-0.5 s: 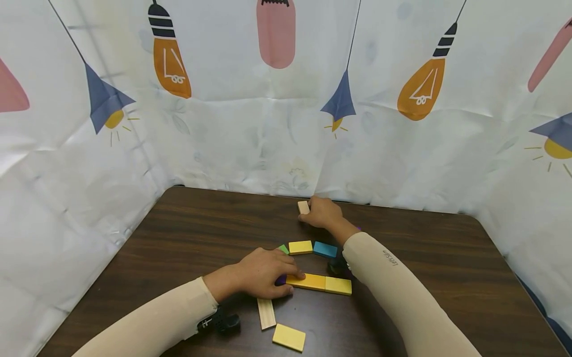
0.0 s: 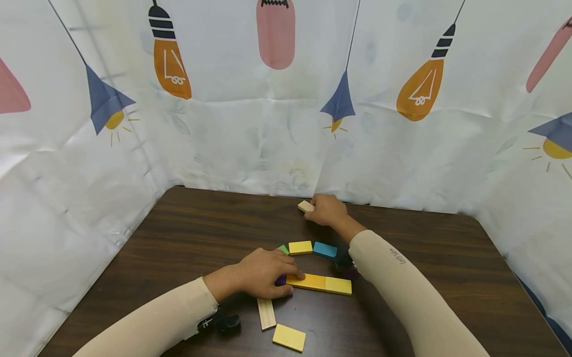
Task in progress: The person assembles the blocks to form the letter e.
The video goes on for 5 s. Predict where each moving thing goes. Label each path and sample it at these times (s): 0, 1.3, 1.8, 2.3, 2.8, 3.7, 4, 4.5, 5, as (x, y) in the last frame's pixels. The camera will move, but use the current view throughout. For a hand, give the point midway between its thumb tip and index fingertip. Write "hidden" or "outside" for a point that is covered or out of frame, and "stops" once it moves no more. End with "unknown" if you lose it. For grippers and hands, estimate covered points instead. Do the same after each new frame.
short plain wooden block: (306, 206) (330, 229) (331, 250) (331, 270) (329, 291) (328, 313) (327, 318) (325, 327) (323, 337)
right hand: (301, 212) (326, 235) (328, 256) (329, 277) (326, 297) (325, 318) (323, 324) (320, 334) (320, 342)

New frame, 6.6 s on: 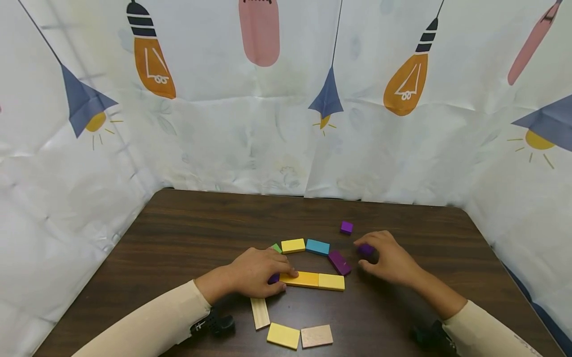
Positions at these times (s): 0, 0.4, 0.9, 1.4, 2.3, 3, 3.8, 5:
small purple square block: (366, 249) (364, 249) (366, 249) (366, 248) (357, 273) (348, 296) (342, 314) (339, 326)
right hand: (351, 257) (356, 252) (358, 252) (356, 252) (348, 278) (338, 303) (331, 322) (327, 335)

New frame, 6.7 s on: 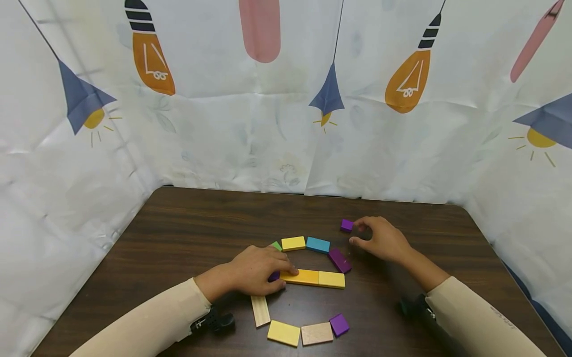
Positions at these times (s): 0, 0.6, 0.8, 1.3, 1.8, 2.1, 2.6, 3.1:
small purple square block: (347, 225) (347, 225) (347, 226) (352, 235) (356, 257) (356, 269) (355, 290) hidden
right hand: (345, 235) (342, 228) (342, 229) (348, 239) (352, 262) (352, 275) (349, 294) unknown

